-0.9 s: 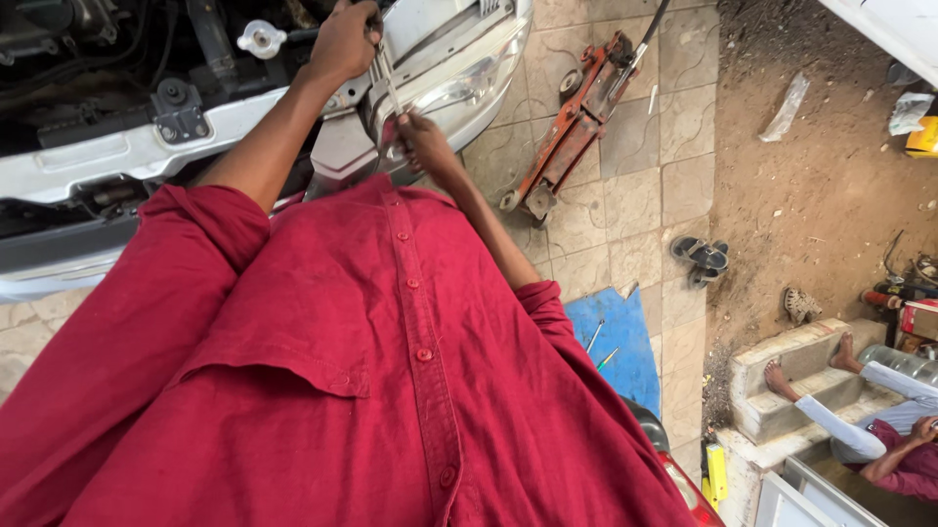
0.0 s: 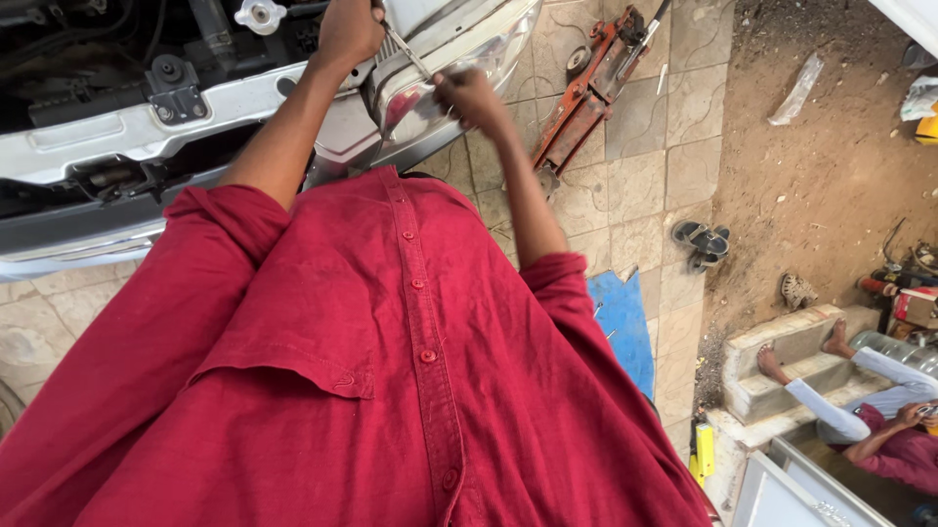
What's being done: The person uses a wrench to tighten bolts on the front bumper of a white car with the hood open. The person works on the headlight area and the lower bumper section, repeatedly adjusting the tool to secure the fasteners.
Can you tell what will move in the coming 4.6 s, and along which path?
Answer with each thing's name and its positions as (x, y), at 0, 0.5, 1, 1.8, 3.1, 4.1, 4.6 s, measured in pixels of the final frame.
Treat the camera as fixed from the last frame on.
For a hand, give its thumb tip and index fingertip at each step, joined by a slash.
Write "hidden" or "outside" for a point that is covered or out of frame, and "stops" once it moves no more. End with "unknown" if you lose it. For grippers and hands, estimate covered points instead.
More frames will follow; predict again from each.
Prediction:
long silver wrench: (418, 63) (384, 86) (423, 47) (419, 49) (405, 65) (421, 50) (412, 69)
left hand: (376, 15)/(374, 14) (375, 14)/(365, 15) (383, 5)/outside (382, 13)/(369, 8) (369, 10)/outside (367, 14)/(365, 18) unknown
right hand: (435, 75)/(436, 101) (390, 102)/(384, 127) (443, 63)/(432, 86) (440, 63)/(441, 92) (425, 80)/(422, 102) (437, 52)/(451, 86) (426, 85)/(428, 114)

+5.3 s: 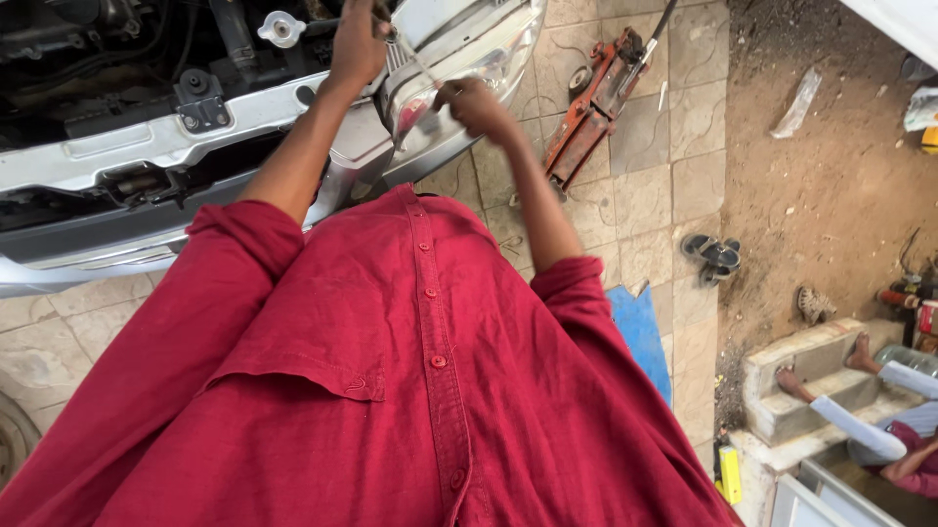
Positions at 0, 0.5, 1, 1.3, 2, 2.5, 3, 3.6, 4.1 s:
right hand: (439, 81)/(438, 108) (443, 81)/(445, 108) (443, 86)/(447, 111) (442, 87)/(448, 117) (442, 91)/(445, 117) (444, 95)/(444, 120) (444, 96)/(445, 121) (443, 98)/(441, 122) (438, 102)/(434, 124)

